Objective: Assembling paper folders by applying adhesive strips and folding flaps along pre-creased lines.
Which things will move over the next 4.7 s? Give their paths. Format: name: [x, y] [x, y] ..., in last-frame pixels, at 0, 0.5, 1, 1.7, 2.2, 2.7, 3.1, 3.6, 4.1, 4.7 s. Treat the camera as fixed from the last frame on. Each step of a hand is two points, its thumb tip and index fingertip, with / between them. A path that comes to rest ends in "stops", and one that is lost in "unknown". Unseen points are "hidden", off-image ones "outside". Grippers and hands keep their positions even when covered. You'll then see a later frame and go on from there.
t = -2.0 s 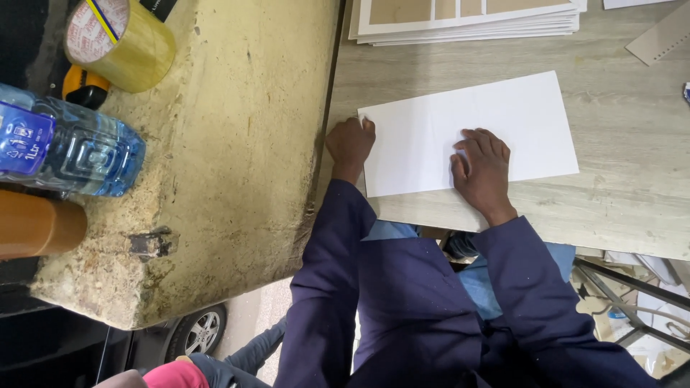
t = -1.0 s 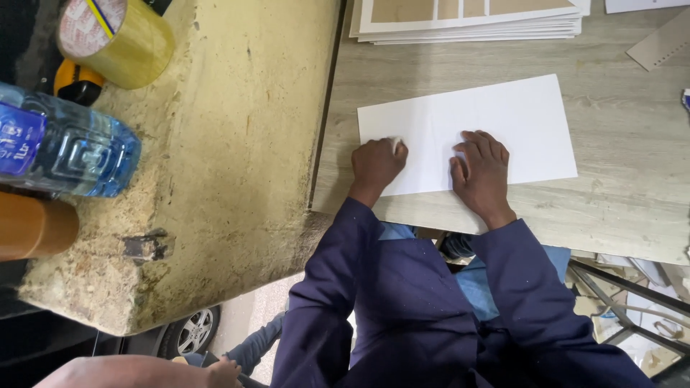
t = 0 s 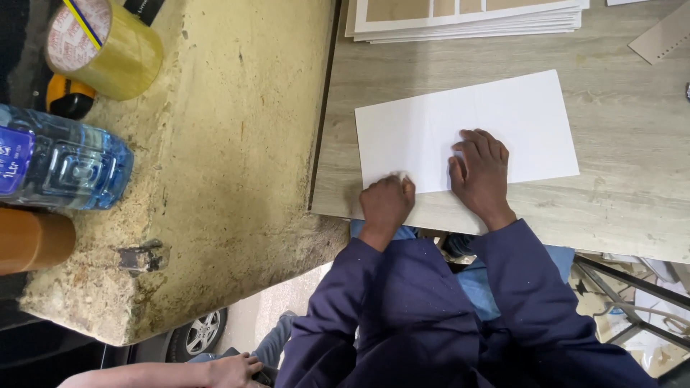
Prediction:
small white tissue wad: [402, 177] [401, 182] [433, 154] [361, 123] [454, 142] [362, 163] [405, 159] [461, 153] [396, 134] [446, 107]
left hand: [407, 182]/[397, 192] [405, 185]/[398, 197] [435, 156]/[427, 169] [364, 125]/[363, 143] [454, 147]/[446, 160] [366, 168]/[364, 187] [397, 129]/[396, 139] [457, 162]/[446, 165] [401, 137]/[393, 153] [444, 105]/[438, 123]
right hand: [453, 160]/[455, 151] [463, 162]/[457, 147] [471, 151]/[477, 130] [459, 147]/[469, 133] [476, 147]/[476, 136] [462, 149]/[462, 143] [474, 146]/[472, 140] [484, 150]/[465, 154] [490, 153]/[495, 134] [493, 150]/[491, 140]

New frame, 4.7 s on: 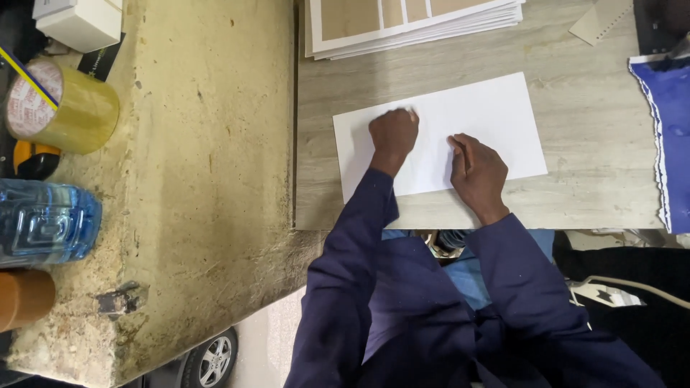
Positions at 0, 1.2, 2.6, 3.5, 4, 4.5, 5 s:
small white tissue wad: [411, 111] [405, 109] [413, 161] [389, 150] [428, 169] [375, 130] [403, 95]
left hand: [409, 109]/[406, 127] [403, 114]/[398, 115] [414, 166]/[407, 164] [391, 156]/[383, 155] [431, 173]/[421, 175] [376, 136]/[369, 136] [401, 98]/[396, 102]
right hand: [457, 147]/[455, 138] [455, 156]/[455, 144] [451, 159]/[451, 144] [466, 153]/[463, 142] [460, 151]/[458, 145] stops

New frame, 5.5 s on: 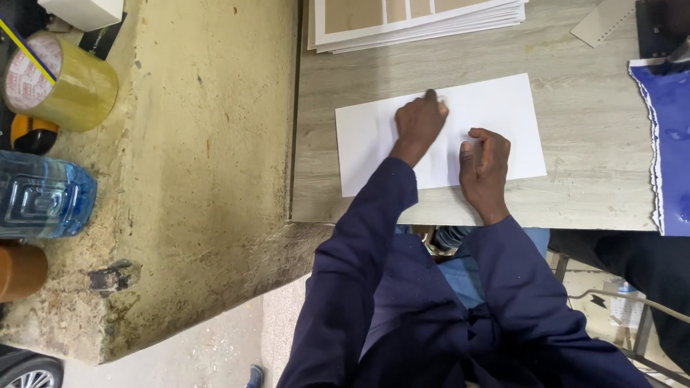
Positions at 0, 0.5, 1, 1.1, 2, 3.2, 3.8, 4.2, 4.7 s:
small white tissue wad: [441, 99] [407, 105] [427, 104] [438, 115] [476, 126] hidden [350, 159] [416, 158] [392, 146]
left hand: [440, 102]/[432, 104] [405, 112]/[398, 113] [424, 109]/[417, 107] [436, 120]/[429, 116] [468, 137]/[464, 135] [458, 175]/[457, 177] [354, 162]/[347, 165] [416, 165]/[410, 163] [397, 153]/[385, 145]
right hand: [469, 144]/[470, 136] [446, 154]/[454, 136] [446, 155]/[454, 137] [446, 154]/[455, 136] [485, 141]/[486, 128] [487, 143]/[486, 135] [475, 144]/[474, 140] [470, 144]/[463, 148] [474, 144]/[464, 149]

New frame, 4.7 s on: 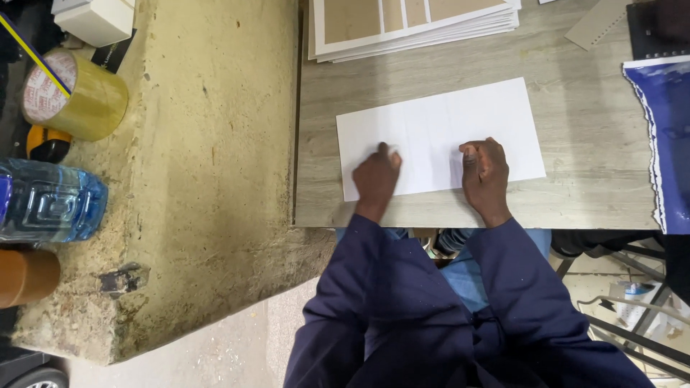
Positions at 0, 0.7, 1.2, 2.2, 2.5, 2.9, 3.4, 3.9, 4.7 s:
small white tissue wad: [391, 150] [443, 170] [387, 183] [426, 99] [429, 104] [360, 103] [462, 100] [383, 175] [456, 175]
left hand: [397, 156]/[385, 149] [442, 178]/[435, 178] [392, 186]/[382, 185] [423, 103]/[417, 108] [428, 107]/[421, 111] [359, 106]/[353, 112] [460, 102]/[452, 107] [386, 179]/[376, 177] [458, 181]/[448, 181]
right hand: [470, 146]/[461, 150] [466, 147]/[461, 149] [464, 148]/[461, 149] [455, 151]/[456, 156] [456, 152]/[457, 157] [452, 154]/[454, 159] [459, 151]/[457, 155] [469, 149]/[468, 164] [480, 145]/[472, 148]

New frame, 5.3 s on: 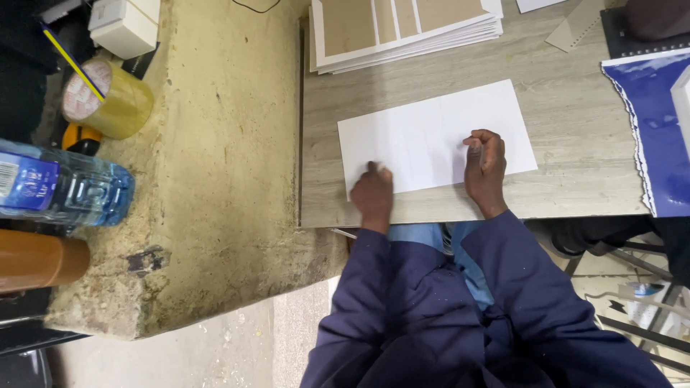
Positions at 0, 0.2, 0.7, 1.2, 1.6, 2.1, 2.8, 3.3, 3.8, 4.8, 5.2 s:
small white tissue wad: [381, 166] [465, 159] [468, 131] [365, 121] [462, 109] [381, 170] [472, 165] [360, 178] [392, 167] [446, 136] [433, 134]
left hand: [384, 171]/[374, 169] [464, 164]/[459, 164] [465, 134]/[459, 136] [369, 123]/[362, 127] [462, 113]/[452, 113] [384, 169]/[375, 171] [474, 172]/[464, 173] [363, 177]/[359, 184] [395, 168]/[387, 170] [449, 141]/[439, 146] [436, 140]/[426, 145]
right hand: [479, 141]/[473, 138] [484, 140]/[482, 133] [486, 137]/[481, 134] [482, 140]/[477, 137] [518, 141]/[511, 133] [497, 145]/[499, 144] [493, 145]/[486, 149] [483, 151]/[494, 141] [498, 157]/[517, 142] [517, 158]/[518, 140] [514, 158]/[518, 142]

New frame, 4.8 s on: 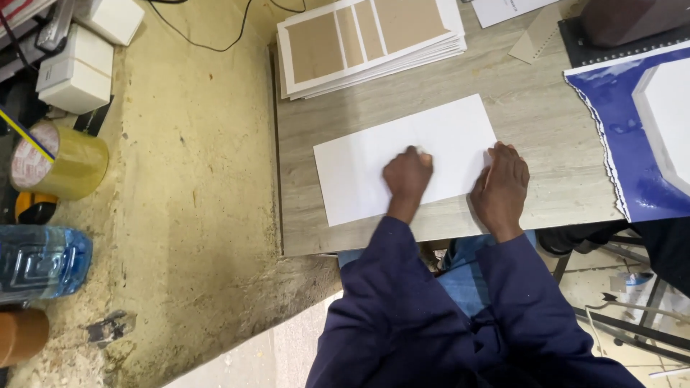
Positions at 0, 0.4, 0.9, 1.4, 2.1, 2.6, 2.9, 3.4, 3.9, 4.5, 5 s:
small white tissue wad: [420, 151] [408, 151] [363, 157] [416, 132] [373, 206] [424, 139] [318, 151] [455, 180] [369, 195] [445, 168] [326, 199]
left hand: [424, 157]/[415, 161] [410, 156]/[402, 161] [365, 160]/[359, 167] [419, 137]/[408, 140] [377, 206]/[371, 207] [429, 142]/[418, 144] [323, 151]/[319, 158] [460, 186]/[450, 186] [375, 196]/[362, 196] [448, 173]/[439, 174] [331, 201]/[323, 203]
right hand: [490, 171]/[489, 153] [487, 171]/[489, 155] [485, 172]/[486, 156] [484, 172]/[486, 159] [479, 172]/[481, 162] [479, 171]/[483, 162] [474, 173]/[481, 163] [478, 174]/[483, 153] [482, 174]/[492, 152] [485, 173]/[490, 153] [475, 175]/[483, 157]

